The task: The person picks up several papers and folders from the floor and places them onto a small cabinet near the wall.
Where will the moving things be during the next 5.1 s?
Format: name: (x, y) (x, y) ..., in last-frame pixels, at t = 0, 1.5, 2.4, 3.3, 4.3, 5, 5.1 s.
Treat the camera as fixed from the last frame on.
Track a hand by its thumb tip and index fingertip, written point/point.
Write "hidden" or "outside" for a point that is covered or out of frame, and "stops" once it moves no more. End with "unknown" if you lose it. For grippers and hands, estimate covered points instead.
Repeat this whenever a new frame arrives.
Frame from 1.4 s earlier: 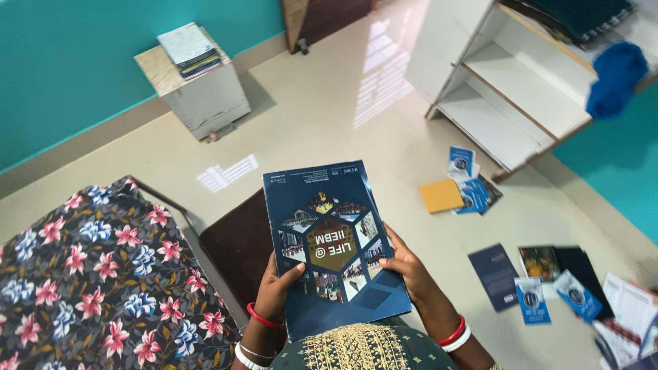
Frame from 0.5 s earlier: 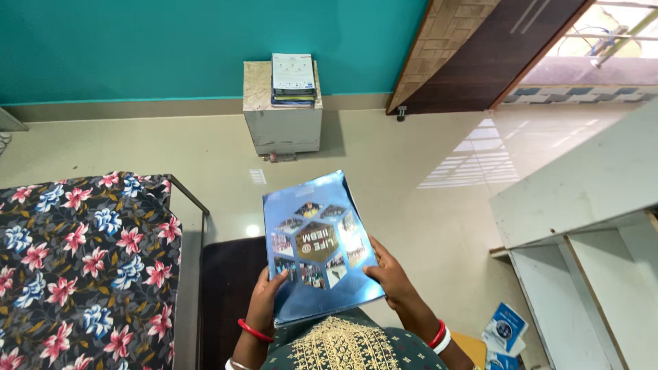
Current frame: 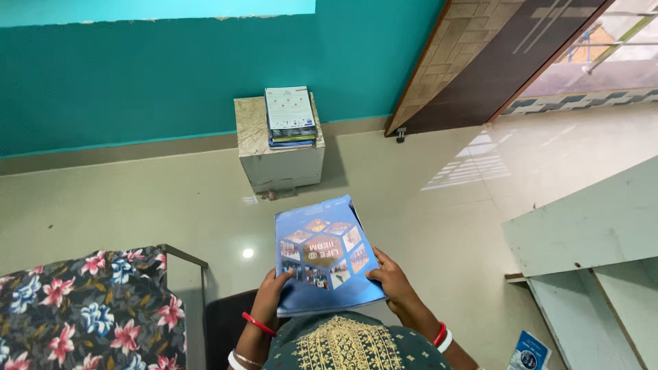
blue LIFE @ IIEBM brochure: (325, 256) (291, 128) (277, 117) (274, 83) (274, 83) hidden hidden
left hand: (290, 270)/(295, 267) (273, 192)/(273, 188) (269, 170)/(263, 165) (280, 171)/(276, 173) (342, 208)/(345, 214) (402, 291)/(400, 295) (412, 293)/(409, 297)
right hand: (368, 276)/(364, 246) (334, 180)/(329, 166) (316, 168)/(317, 159) (321, 166)/(325, 161) (364, 239)/(366, 238) (421, 353)/(418, 347) (430, 362)/(427, 358)

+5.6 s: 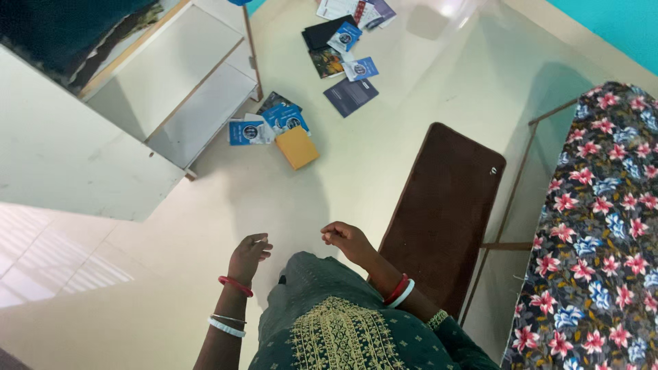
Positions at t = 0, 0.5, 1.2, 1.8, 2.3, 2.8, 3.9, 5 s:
left hand: (264, 240)/(266, 237) (317, 212)/(319, 211) (336, 168)/(336, 170) (331, 114)/(333, 114) (344, 105)/(345, 107) (415, 59)/(412, 64) outside outside
right hand: (327, 235)/(323, 234) (363, 207)/(357, 207) (404, 154)/(396, 157) (379, 100)/(373, 102) (397, 87)/(391, 90) (449, 65)/(442, 67) outside outside

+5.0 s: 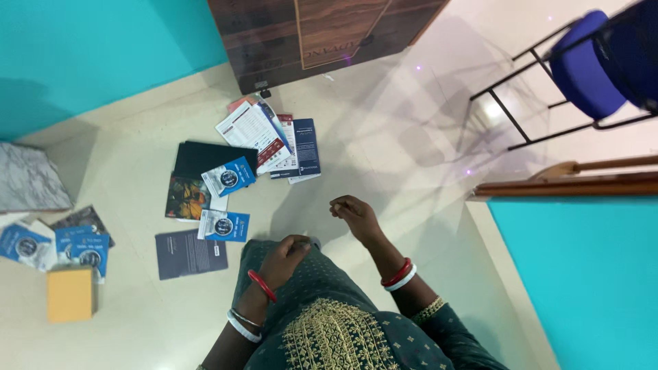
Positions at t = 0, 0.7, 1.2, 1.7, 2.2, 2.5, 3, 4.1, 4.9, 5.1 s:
bundle of white and red printed papers: (253, 134) (253, 134) (253, 134) (253, 134) (272, 129) (269, 124) (286, 124) (249, 143) (181, 249) (155, 311)
left hand: (307, 248)/(307, 241) (288, 170)/(290, 175) (282, 164)/(286, 165) (274, 167)/(277, 167) (278, 155)/(281, 154) (279, 151)/(282, 151) (278, 161)/(281, 162) (236, 167)/(221, 155) (182, 312)/(160, 305) outside
right hand: (337, 206)/(333, 204) (320, 159)/(317, 162) (320, 152)/(320, 157) (309, 147)/(311, 150) (304, 146)/(313, 136) (299, 139)/(304, 137) (312, 143)/(312, 139) (304, 137)/(289, 125) (218, 211)/(202, 210) (178, 273)/(167, 275)

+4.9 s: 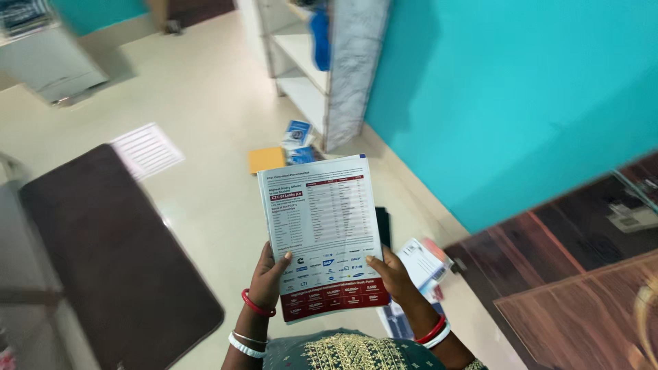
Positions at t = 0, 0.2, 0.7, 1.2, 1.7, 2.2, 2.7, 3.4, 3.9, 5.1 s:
bundle of white and red printed papers: (323, 237) (273, 233) (155, 253) (124, 205) (96, 147) (50, 106) outside outside outside outside
left hand: (289, 254)/(288, 236) (232, 267)/(232, 241) (110, 309)/(98, 283) (77, 248)/(78, 235) (68, 175)/(56, 168) (8, 125)/outside outside outside outside outside
right hand: (369, 258)/(362, 244) (315, 242)/(308, 234) (193, 246)/(188, 241) (160, 194)/(155, 185) (130, 130)/(126, 123) (75, 90)/(75, 85) (11, 45)/(12, 42) outside outside outside

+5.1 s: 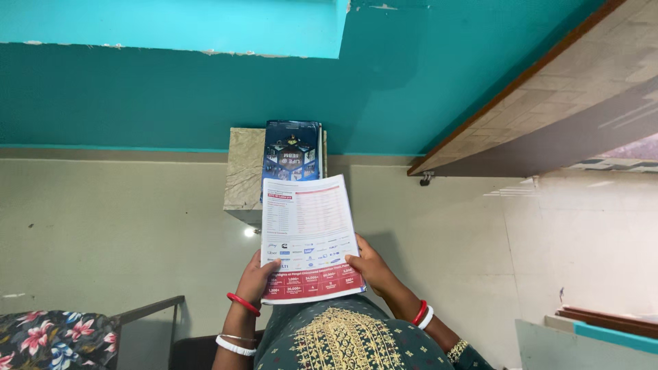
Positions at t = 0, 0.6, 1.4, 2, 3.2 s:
bundle of white and red printed papers: (307, 241) (303, 202) (315, 190) (320, 179) (296, 151)
left hand: (277, 260)/(276, 250) (268, 232)/(266, 226) (291, 217)/(286, 213) (302, 215)/(290, 203) (312, 228)/(309, 217)
right hand: (347, 256)/(345, 234) (335, 216)/(335, 202) (338, 214)/(344, 203) (341, 216)/(348, 209) (335, 248)/(334, 249)

